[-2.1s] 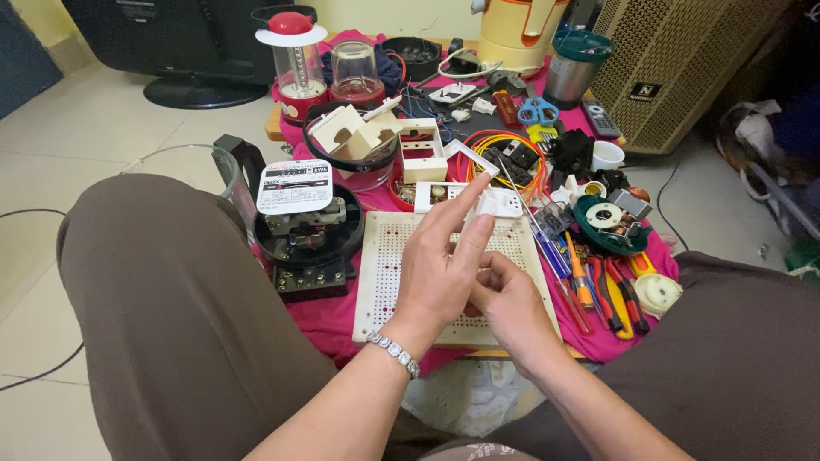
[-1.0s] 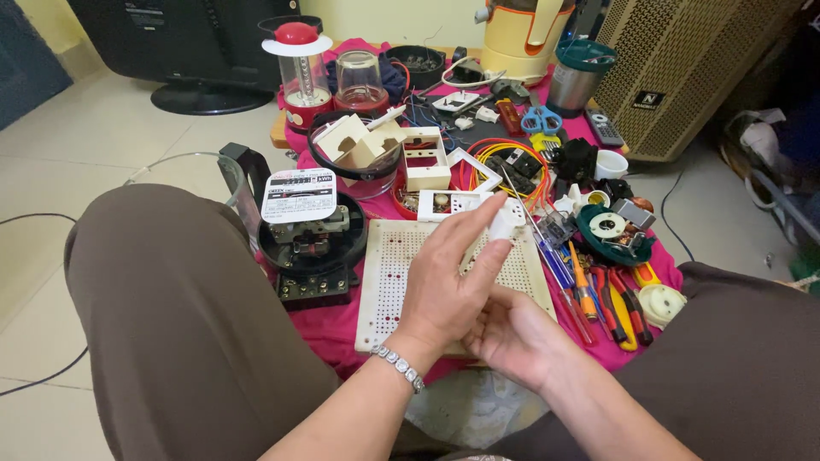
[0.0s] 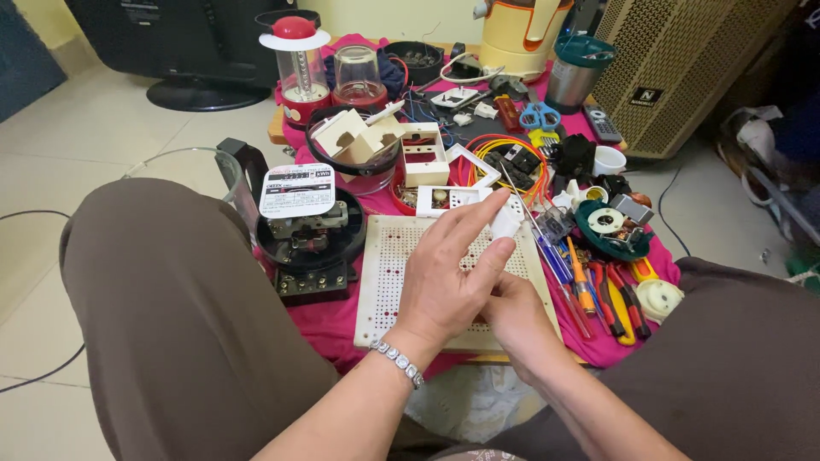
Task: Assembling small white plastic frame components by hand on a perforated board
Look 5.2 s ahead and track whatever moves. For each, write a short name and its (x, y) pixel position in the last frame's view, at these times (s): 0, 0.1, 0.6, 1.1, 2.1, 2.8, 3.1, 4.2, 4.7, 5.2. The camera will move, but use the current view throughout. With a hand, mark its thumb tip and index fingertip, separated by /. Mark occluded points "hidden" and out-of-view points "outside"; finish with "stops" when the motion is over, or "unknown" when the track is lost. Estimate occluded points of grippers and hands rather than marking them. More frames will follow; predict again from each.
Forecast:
white plastic faceplate frame: (500, 243) (503, 243) (487, 240) (471, 237) (455, 231) (449, 242) (448, 244) (485, 275) (470, 273) (457, 246)
small white cleaning wad: hidden hidden hidden hidden hidden (452, 274) (445, 274) (475, 219) (457, 219) (486, 215)
left hand: (508, 246)/(505, 193) (512, 250)/(510, 194) (502, 241)/(498, 189) (493, 225)/(486, 177) (462, 215)/(460, 174) (425, 202)/(451, 205) (417, 194)/(434, 207) (465, 221)/(493, 226) (446, 212)/(473, 205) (415, 200)/(451, 205)
right hand: (471, 296)/(461, 296) (470, 290)/(457, 301) (467, 296)/(454, 295) (452, 298)/(449, 301) (455, 299)/(445, 301) (461, 283)/(453, 275) (447, 280)/(446, 271) (472, 240)/(472, 234) (457, 244)/(456, 237) (491, 222)/(494, 216)

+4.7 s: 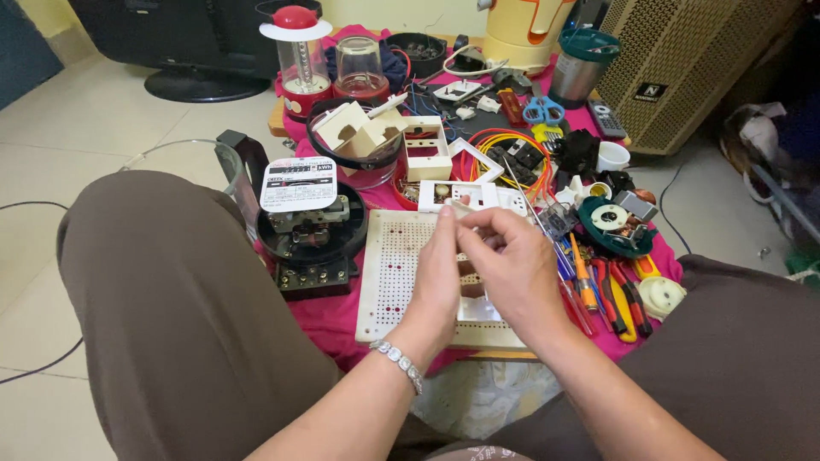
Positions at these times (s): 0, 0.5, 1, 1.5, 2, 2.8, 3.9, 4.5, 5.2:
white plastic faceplate frame: (471, 265) (459, 237) (465, 253) (470, 268) (466, 262) (464, 267) (450, 167) (369, 80) (351, 91)
small white cleaning wad: (459, 211) (487, 207) (462, 220) (452, 219) hidden hidden hidden hidden hidden
left hand: (448, 203)/(475, 197) (416, 192)/(451, 198) (424, 208)/(454, 217) (437, 224)/(462, 231) (420, 216)/(449, 226) (427, 222)/(446, 230) (374, 191)/(405, 194) (400, 199)/(416, 189) (392, 200)/(398, 194)
right hand: (458, 236)/(457, 229) (492, 214)/(495, 208) (466, 223)/(469, 220) (455, 225)/(458, 219) (466, 238)/(461, 222) (468, 234)/(465, 231) (477, 187)/(477, 207) (398, 70)/(399, 84) (498, 186)/(507, 184)

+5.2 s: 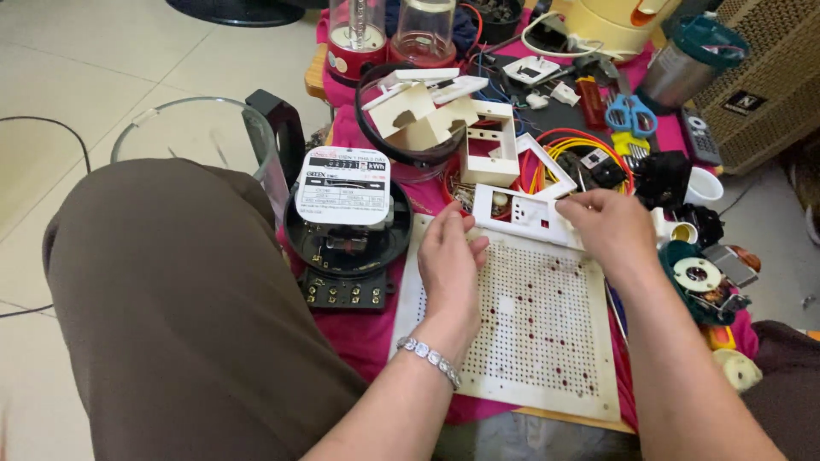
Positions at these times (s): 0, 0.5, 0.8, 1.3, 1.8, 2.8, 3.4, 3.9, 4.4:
white plastic faceplate frame: (519, 213) (553, 204) (529, 263) (554, 288) (512, 285) (516, 286) (550, 293) (537, 303) (537, 304)
left hand: (452, 215)/(456, 204) (473, 218)/(468, 214) (498, 249)/(501, 250) (519, 281)/(519, 271) (513, 270)/(515, 274) (521, 279)/(523, 279) (545, 302)/(534, 278) (528, 264)/(532, 261) (531, 267)/(539, 258)
right hand: (564, 208)/(572, 206) (584, 215)/(597, 211) (569, 249)/(593, 245) (583, 245)/(577, 231) (516, 259)/(511, 253) (514, 265)/(516, 262) (567, 227)/(567, 223) (553, 240)/(546, 232) (539, 231)/(531, 231)

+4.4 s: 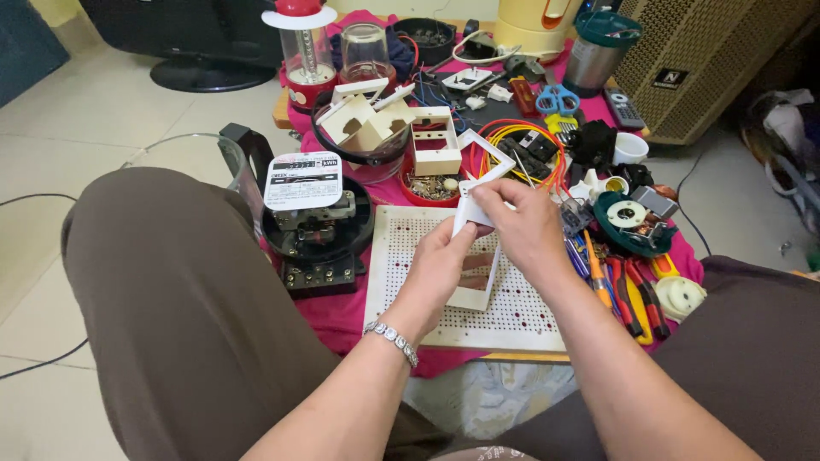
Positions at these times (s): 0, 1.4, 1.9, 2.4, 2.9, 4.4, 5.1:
white plastic faceplate frame: (477, 252) (488, 233) (483, 215) (484, 235) (450, 243) (457, 207) (497, 238)
left hand: (472, 225)/(483, 220) (445, 202)/(465, 206) (449, 203)/(470, 197) (437, 204)/(462, 207) (421, 210)/(453, 215) (397, 189)/(429, 179) (464, 216)/(470, 207)
right hand: (478, 195)/(474, 197) (505, 202)/(503, 206) (513, 191)/(509, 193) (520, 192)/(521, 187) (451, 220)/(444, 212) (501, 209)/(500, 198) (531, 197)/(529, 184)

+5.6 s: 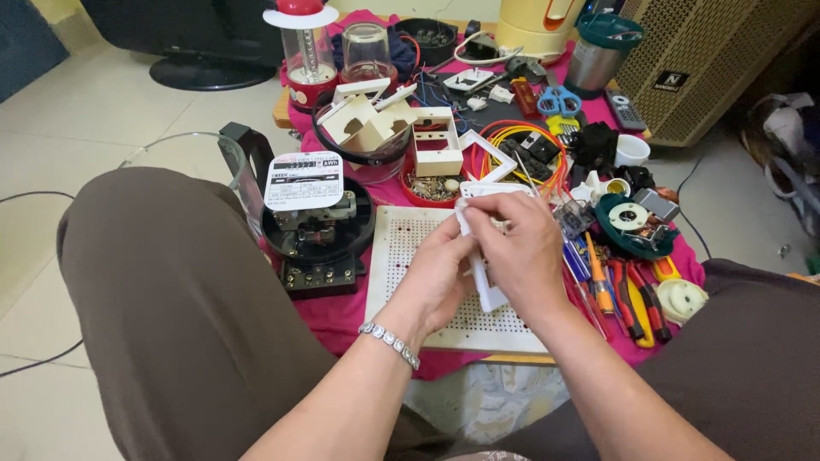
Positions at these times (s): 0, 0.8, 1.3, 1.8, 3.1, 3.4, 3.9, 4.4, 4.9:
white plastic faceplate frame: (482, 260) (490, 254) (475, 224) (475, 226) (487, 225) (482, 220) (482, 226) (511, 237) (486, 276)
small white cleaning wad: (461, 205) (465, 196) (467, 190) (470, 189) (502, 190) (486, 181) (489, 180) (551, 184) (466, 210)
left hand: (484, 234)/(484, 211) (490, 232)/(489, 208) (473, 221)/(479, 201) (474, 220)/(482, 204) (480, 224)/(486, 207) (481, 220)/(488, 199) (486, 230)/(492, 210) (498, 227)/(492, 222) (505, 252)/(510, 252)
right hand: (467, 213)/(467, 208) (504, 199)/(503, 193) (475, 196)/(478, 191) (480, 193)/(481, 189) (511, 197)/(505, 191) (498, 187)/(488, 183) (495, 191)/(488, 191) (557, 187)/(545, 184) (478, 218)/(467, 213)

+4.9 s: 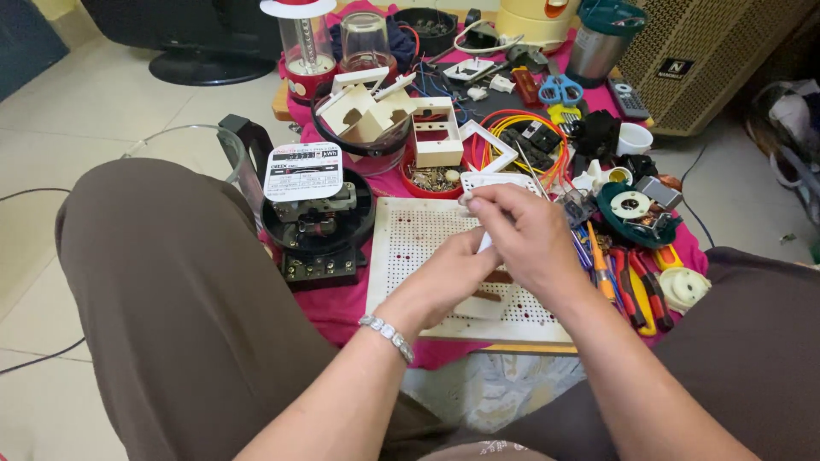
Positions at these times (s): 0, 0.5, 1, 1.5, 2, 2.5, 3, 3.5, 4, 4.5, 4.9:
white plastic faceplate frame: (486, 266) (488, 256) (489, 257) (485, 247) (483, 234) (481, 238) (474, 258) (447, 236) (455, 241) (473, 260) (473, 254)
small white cleaning wad: (465, 200) (483, 184) (481, 190) (489, 185) (505, 170) (466, 187) (460, 190) (454, 193) stops
left hand: (505, 242)/(510, 243) (507, 227)/(511, 223) (504, 230)/(508, 227) (488, 215)/(500, 218) (462, 192)/(479, 196) (454, 196)/(479, 202) (430, 182)/(463, 210) (409, 174)/(438, 202) (405, 174)/(455, 200) (435, 183)/(474, 221) (424, 178)/(470, 218)
right hand: (477, 208)/(467, 203) (492, 196)/(485, 186) (492, 198)/(480, 191) (502, 193)/(491, 187) (514, 179)/(512, 168) (476, 195)/(475, 187) (455, 212)/(447, 204) (439, 224)/(432, 211) (457, 205)/(452, 187) (461, 209)/(454, 199) (461, 211)/(457, 201)

